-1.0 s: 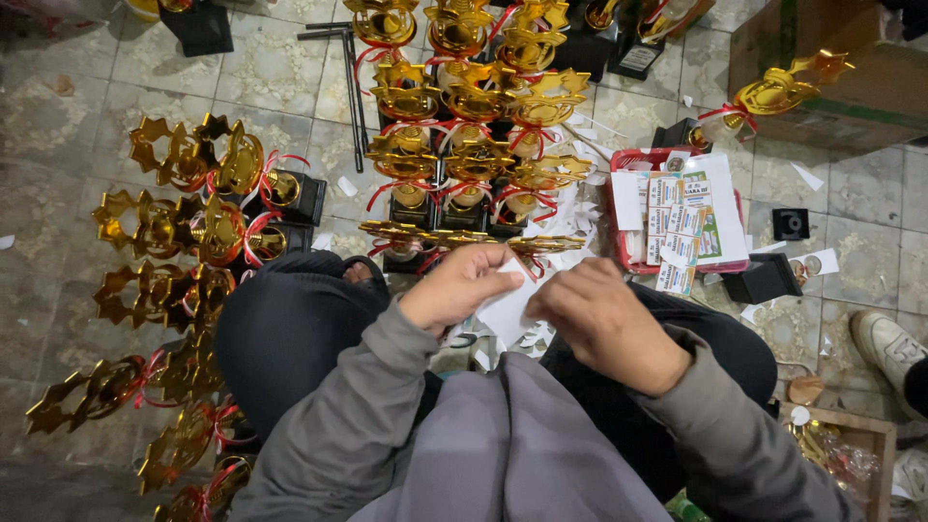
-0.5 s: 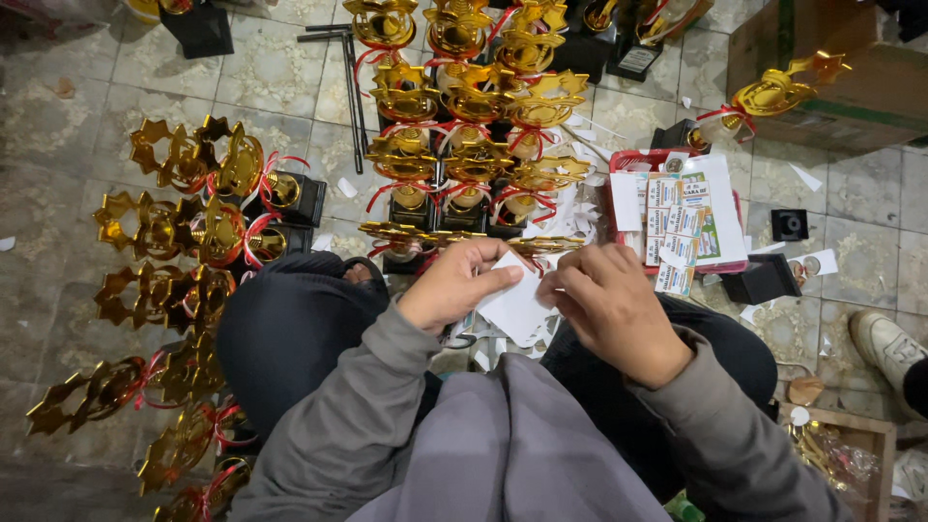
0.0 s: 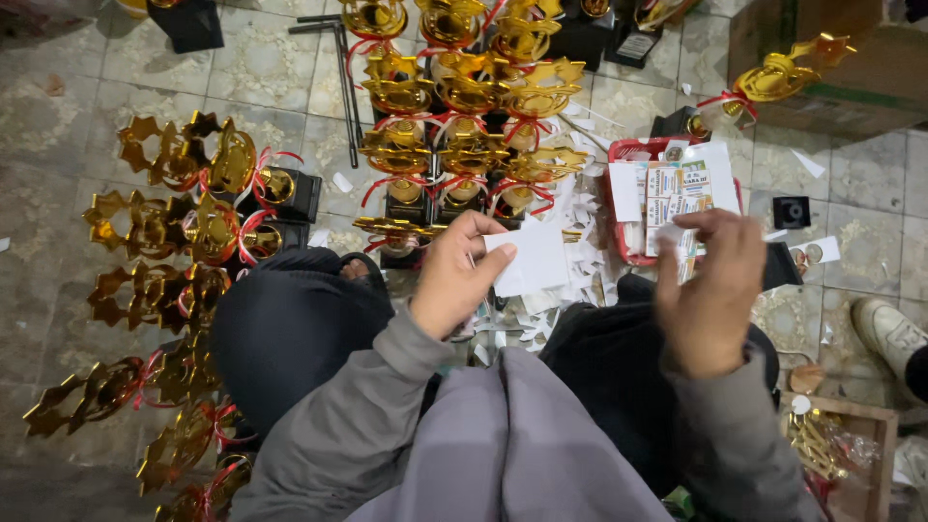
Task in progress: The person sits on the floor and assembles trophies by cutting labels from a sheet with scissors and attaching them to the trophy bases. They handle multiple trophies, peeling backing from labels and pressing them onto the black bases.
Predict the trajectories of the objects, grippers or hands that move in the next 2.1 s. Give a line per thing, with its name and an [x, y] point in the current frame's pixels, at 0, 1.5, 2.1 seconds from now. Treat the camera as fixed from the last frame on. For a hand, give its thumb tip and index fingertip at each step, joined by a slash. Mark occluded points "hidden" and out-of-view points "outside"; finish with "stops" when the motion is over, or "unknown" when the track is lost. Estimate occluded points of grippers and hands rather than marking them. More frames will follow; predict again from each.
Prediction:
printed label with white backing: [529, 258] [557, 262] [546, 229]
left hand: [511, 250]/[506, 237] [523, 239]/[526, 234] [517, 230]/[517, 229]
right hand: [667, 241]/[679, 231] [579, 231]/[572, 197] [580, 219]/[567, 201]

